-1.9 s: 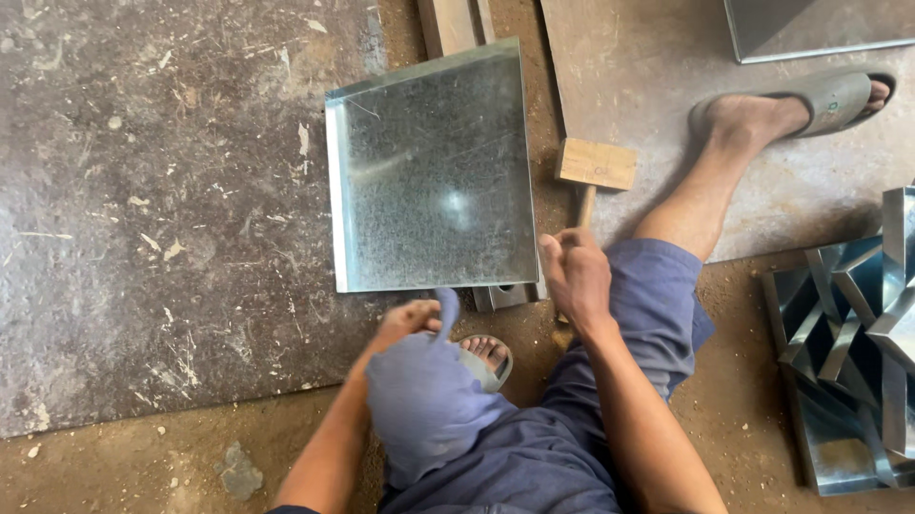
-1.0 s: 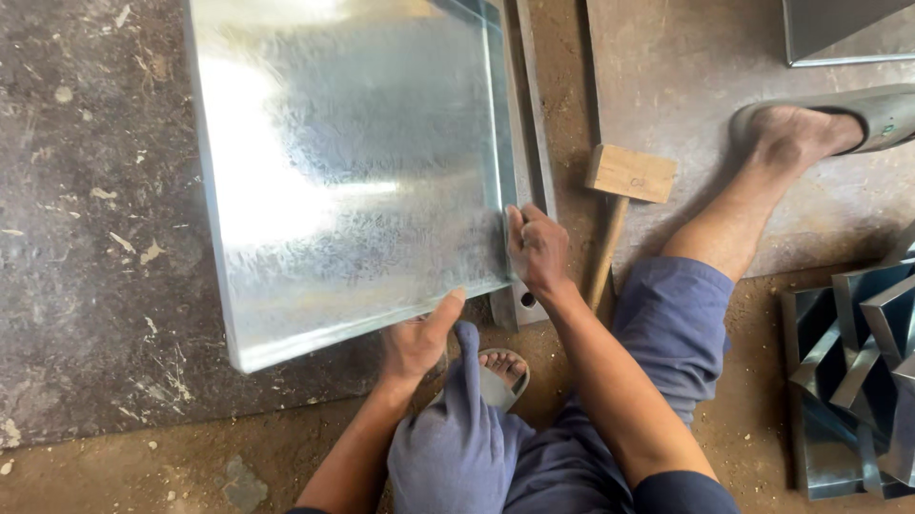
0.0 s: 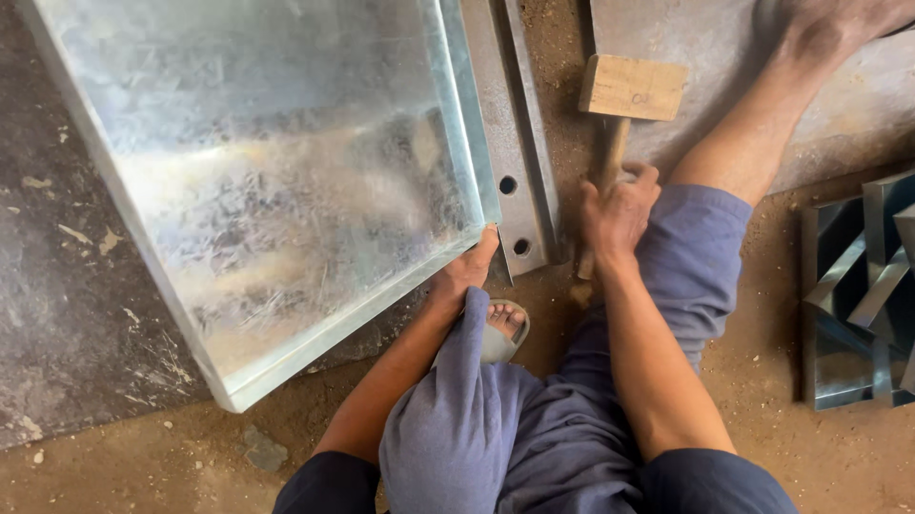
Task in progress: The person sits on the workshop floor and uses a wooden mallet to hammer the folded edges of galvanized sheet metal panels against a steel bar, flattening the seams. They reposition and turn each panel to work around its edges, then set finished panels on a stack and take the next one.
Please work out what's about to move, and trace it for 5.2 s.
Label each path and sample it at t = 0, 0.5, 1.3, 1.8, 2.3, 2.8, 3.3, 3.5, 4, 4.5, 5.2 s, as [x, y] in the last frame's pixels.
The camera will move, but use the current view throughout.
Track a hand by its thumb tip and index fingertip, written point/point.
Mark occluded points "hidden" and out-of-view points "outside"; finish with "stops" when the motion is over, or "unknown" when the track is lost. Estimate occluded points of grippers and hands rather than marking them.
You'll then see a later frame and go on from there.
square galvanized sheet metal panel: [286, 128] [297, 132] [282, 119] [285, 106] [275, 92] [276, 99] [303, 105] [315, 109] [320, 105] [322, 102] [327, 97]
wooden mallet: [620, 121] [610, 169] [590, 228] [663, 269] [547, 220] [594, 233] [532, 104] [540, 112] [537, 111] [652, 89] [556, 41]
left hand: [490, 230]/[489, 227] [490, 231]/[489, 226] [489, 219]/[482, 228] [488, 221]/[480, 215] [482, 225]/[478, 208] [479, 217]/[471, 210] [497, 250]/[487, 225] [396, 238]/[410, 211] outside outside outside
right hand: [583, 187]/[599, 187] [589, 257]/[591, 275] [572, 315]/[563, 334] [567, 305]/[561, 308] [559, 310]/[556, 330] [563, 300]/[559, 322] [495, 209]/[510, 224] [484, 206]/[496, 216] [486, 204]/[496, 216] [565, 189]/[566, 209] [560, 159]/[554, 192]

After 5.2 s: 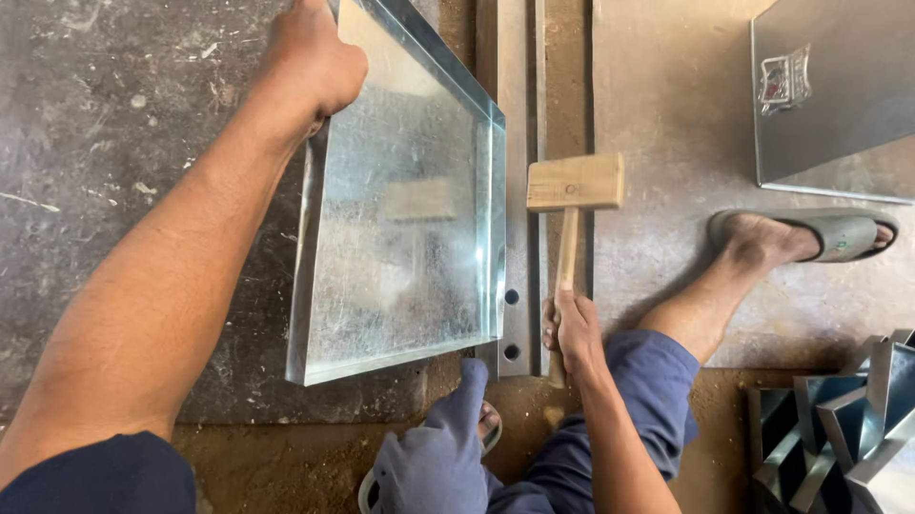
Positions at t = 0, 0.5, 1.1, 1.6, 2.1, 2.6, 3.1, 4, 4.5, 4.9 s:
square galvanized sheet metal panel: [415, 200] [412, 202] [414, 195] [409, 199] [396, 206] [384, 214] [380, 219] [381, 199] [379, 216] [376, 215]
wooden mallet: [572, 211] [550, 221] [573, 143] [537, 237] [568, 153] [673, 142] [549, 157] [544, 225] [643, 224] [567, 263]
left hand: [336, 55]/[328, 14] [338, 52]/[335, 26] [345, 49]/[329, 11] [334, 53]/[320, 13] [298, 73]/[288, 29] [280, 106]/[279, 68] [281, 115]/[273, 77] [282, 223]/[261, 175] [284, 244]/[263, 214] [285, 250]/[269, 216]
right hand: [560, 290]/[551, 314] [556, 285]/[549, 311] [559, 239]/[551, 271] [553, 311]/[547, 336] [554, 242]/[544, 269] [578, 233]/[555, 259] [541, 236]/[536, 261] [517, 293]/[524, 323] [567, 307]/[551, 317] [550, 357]/[545, 370]

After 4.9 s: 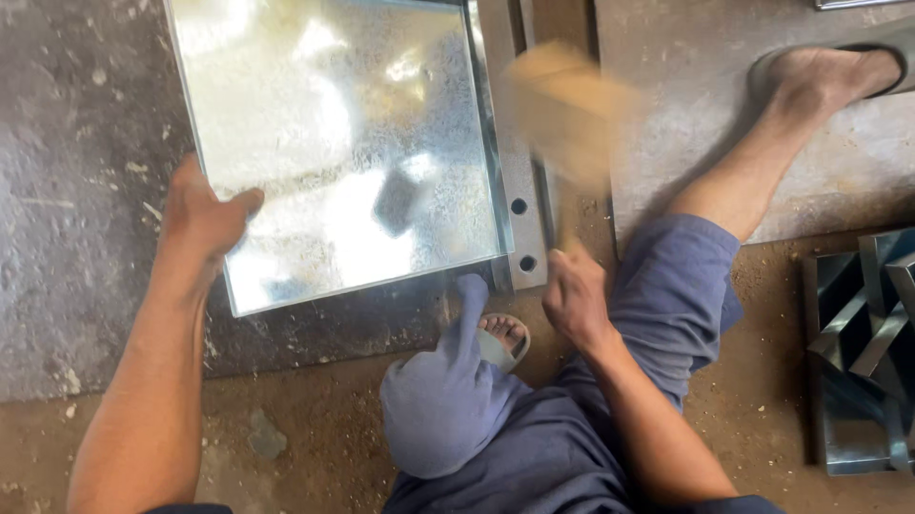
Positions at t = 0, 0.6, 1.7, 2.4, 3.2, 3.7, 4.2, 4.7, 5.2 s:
wooden mallet: [569, 150] [619, 236] [567, 239] [559, 127] [586, 44] [526, 33] [540, 7] [534, 5] [543, 94]
right hand: [563, 259]/[560, 273] [568, 312]/[561, 327] [558, 317]/[556, 341] [556, 232]/[554, 251] [561, 165]/[557, 197] [543, 126]/[543, 161] [539, 109]/[537, 152] [536, 95]/[536, 139] [545, 189]/[544, 226]

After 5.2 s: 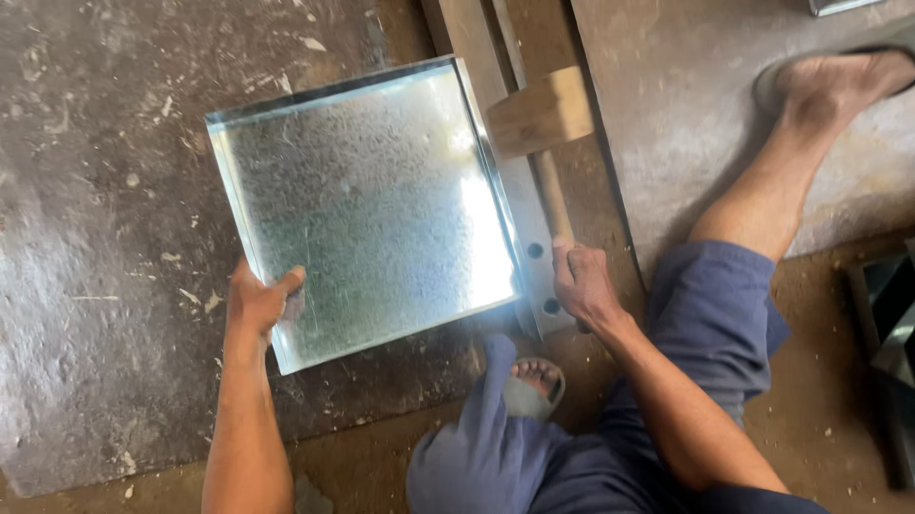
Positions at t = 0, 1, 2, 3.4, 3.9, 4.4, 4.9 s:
square galvanized sheet metal panel: [369, 210] [399, 205] [383, 210] [397, 216] [397, 218] [398, 234] [398, 239]
wooden mallet: [545, 146] [576, 259] [586, 284] [696, 267] [573, 194] [559, 163] [597, 55]
left hand: [299, 272]/[279, 249] [328, 272]/[293, 251] [502, 188]/[503, 180] [503, 179]/[497, 167] [502, 190]/[501, 175] [500, 166]/[471, 136] [499, 173]/[476, 144]
right hand: [559, 236]/[563, 270] [592, 339]/[602, 370] [600, 373]/[596, 396] [617, 331]/[611, 359] [580, 249]/[579, 280] [572, 237]/[581, 264] [577, 189]/[572, 222]

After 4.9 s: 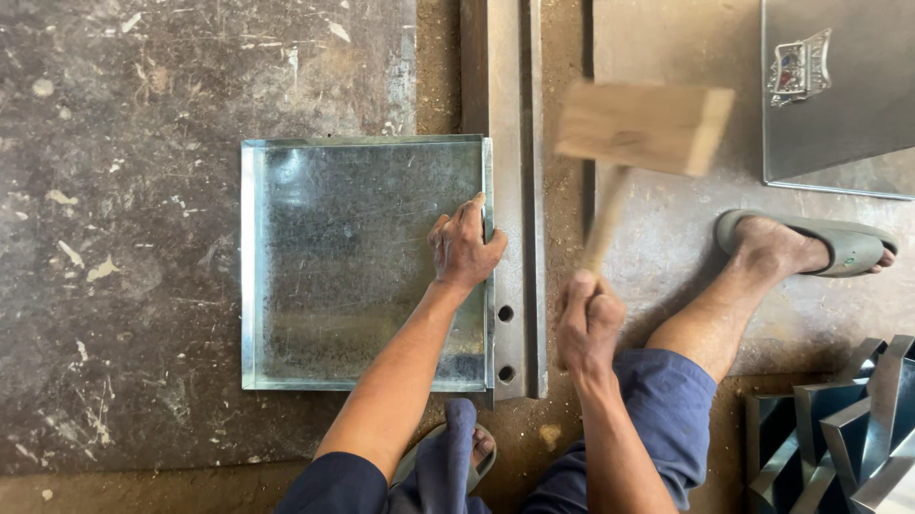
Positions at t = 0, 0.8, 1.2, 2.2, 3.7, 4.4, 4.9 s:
wooden mallet: [629, 160] [682, 169] [690, 180] [698, 295] [606, 396] [704, 375] [581, 298]
left hand: [494, 231]/[479, 194] [496, 228]/[479, 193] [496, 229]/[481, 191] [464, 225]/[450, 186] [460, 232]/[451, 195] stops
right hand: [575, 274]/[557, 303] [584, 272]/[558, 286] [580, 259]/[568, 273] [568, 362]/[550, 379] [554, 473]/[532, 508] [590, 431]/[558, 442] [570, 380]/[548, 409]

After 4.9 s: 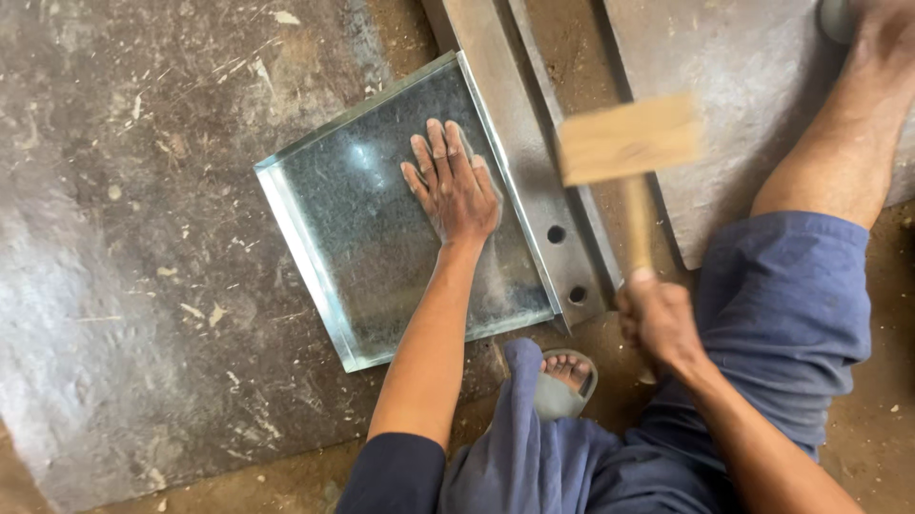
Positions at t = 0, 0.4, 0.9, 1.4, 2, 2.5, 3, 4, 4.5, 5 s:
square galvanized sheet metal panel: [412, 217] [413, 219] [410, 222] [415, 222] [392, 221] [442, 143] [441, 156] [384, 164] [407, 147] [359, 178]
wooden mallet: [633, 174] [660, 130] [619, 97] [628, 77] [695, 160] [675, 148] stops
left hand: [478, 161]/[448, 124] [477, 163]/[448, 124] [476, 163]/[446, 124] [477, 158]/[447, 121] [532, 195]/[492, 143] [461, 267]/[500, 239] [479, 290]/[486, 278] [458, 325]/[461, 319] [528, 280]/[511, 241] [534, 264]/[535, 262]
right hand: [649, 269]/[634, 306] [640, 241]/[620, 278] [610, 208]/[595, 235] [620, 170]/[613, 205] [655, 320]/[672, 333] [652, 301]/[660, 305] [660, 225]/[659, 230] [539, 204]/[558, 226] [522, 192]/[541, 216] [606, 194]/[625, 196]

